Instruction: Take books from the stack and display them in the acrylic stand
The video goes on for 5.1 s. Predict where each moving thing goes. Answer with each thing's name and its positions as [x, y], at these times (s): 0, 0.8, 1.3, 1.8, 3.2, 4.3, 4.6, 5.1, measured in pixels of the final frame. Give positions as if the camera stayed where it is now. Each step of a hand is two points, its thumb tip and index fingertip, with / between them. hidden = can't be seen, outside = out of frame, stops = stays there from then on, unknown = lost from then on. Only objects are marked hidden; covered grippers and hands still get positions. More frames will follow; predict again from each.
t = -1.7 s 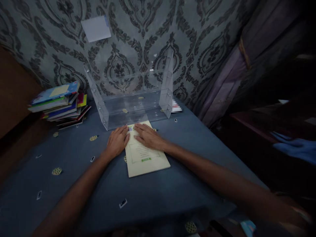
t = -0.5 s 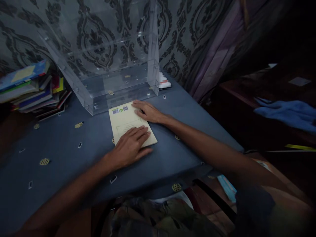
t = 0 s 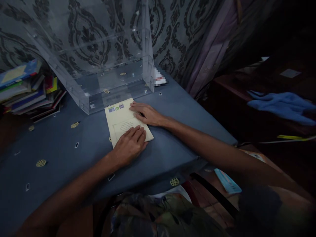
cream and green illustrated book: [126, 122] [126, 122] [126, 122] [126, 122] [126, 122] [126, 122] [125, 127] [132, 146]
left hand: [147, 141]/[147, 133] [147, 139]/[146, 134] [147, 141]/[148, 133] [145, 139]/[147, 126] [114, 113]/[120, 106] [127, 160]/[126, 128] [128, 162]/[126, 131] [134, 198]/[132, 153]
right hand: [134, 115]/[127, 110] [145, 135]/[134, 118] [148, 140]/[134, 118] [148, 141]/[134, 115] [149, 140]/[135, 119] [148, 141]/[135, 120] [147, 144]/[134, 122] [161, 176]/[143, 142]

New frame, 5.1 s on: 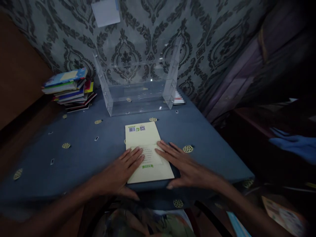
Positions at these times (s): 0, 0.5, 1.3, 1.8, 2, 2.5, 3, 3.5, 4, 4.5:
cream and green illustrated book: [146, 150] [150, 173] [142, 129] [143, 134] stops
left hand: [138, 200]/[145, 156] [135, 223]/[149, 184] [128, 123]/[124, 114] [129, 127]/[129, 124] [128, 124]/[129, 118] [127, 125]/[125, 113] [127, 125]/[128, 117] [130, 124]/[132, 118] [143, 124]/[152, 118] [146, 129]/[157, 125]
right hand: [167, 187]/[157, 149] [176, 192]/[162, 177] [154, 123]/[154, 128] [153, 129]/[151, 125] [140, 128]/[135, 123] [129, 127]/[126, 121] [146, 122]/[143, 115] [152, 112]/[146, 110] stops

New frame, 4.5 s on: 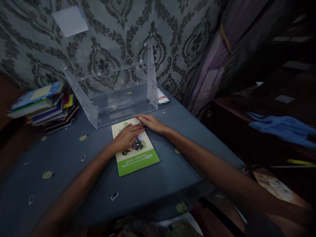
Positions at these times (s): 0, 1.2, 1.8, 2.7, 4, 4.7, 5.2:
left hand: [135, 136]/[146, 130] [144, 160]/[158, 159] [146, 153]/[156, 146] [117, 135]/[120, 127] [125, 185]/[137, 171] [151, 162]/[157, 152] [134, 128]/[139, 122]
right hand: [138, 117]/[132, 116] [137, 117]/[132, 117] [137, 117]/[132, 118] [137, 121]/[132, 120] [136, 128]/[131, 123] [137, 118]/[132, 118] [140, 115]/[134, 115]

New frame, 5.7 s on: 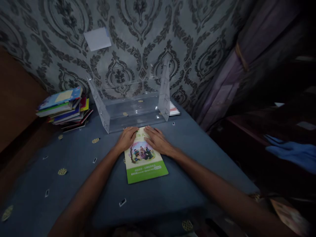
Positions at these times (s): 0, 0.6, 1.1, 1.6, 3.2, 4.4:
cream and green illustrated book: [143, 153] [143, 153] [143, 153] [141, 152] [139, 143] [138, 146]
left hand: [135, 133]/[140, 130] [140, 142]/[141, 133] [152, 174]/[151, 154] [144, 162]/[142, 148] [120, 127]/[128, 128] [125, 128]/[127, 130]
right hand: [145, 139]/[142, 130] [145, 139]/[142, 131] [147, 141]/[143, 133] [152, 157]/[147, 146] [149, 139]/[144, 135] [150, 131]/[141, 137]

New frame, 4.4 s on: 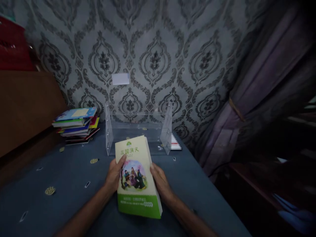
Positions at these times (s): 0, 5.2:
cream and green illustrated book: [136, 176] [157, 92]
right hand: [150, 162]/[141, 166] [170, 93]/[170, 97]

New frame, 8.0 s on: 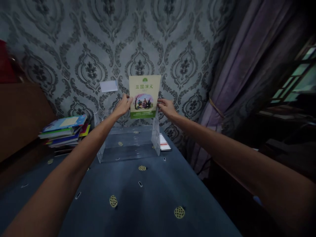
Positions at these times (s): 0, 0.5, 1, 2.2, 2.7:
blue book with yellow label: [66, 122] [66, 122] [66, 122] [62, 130] [63, 176]
left hand: [132, 98]/[131, 98] [131, 100]/[132, 104] [121, 107]/[121, 103] [65, 139]/[70, 133] [64, 199]/[69, 182]
right hand: [158, 106]/[155, 101] [158, 108]/[151, 103] [158, 114]/[156, 106] [138, 177]/[135, 178] [138, 180]/[134, 180]

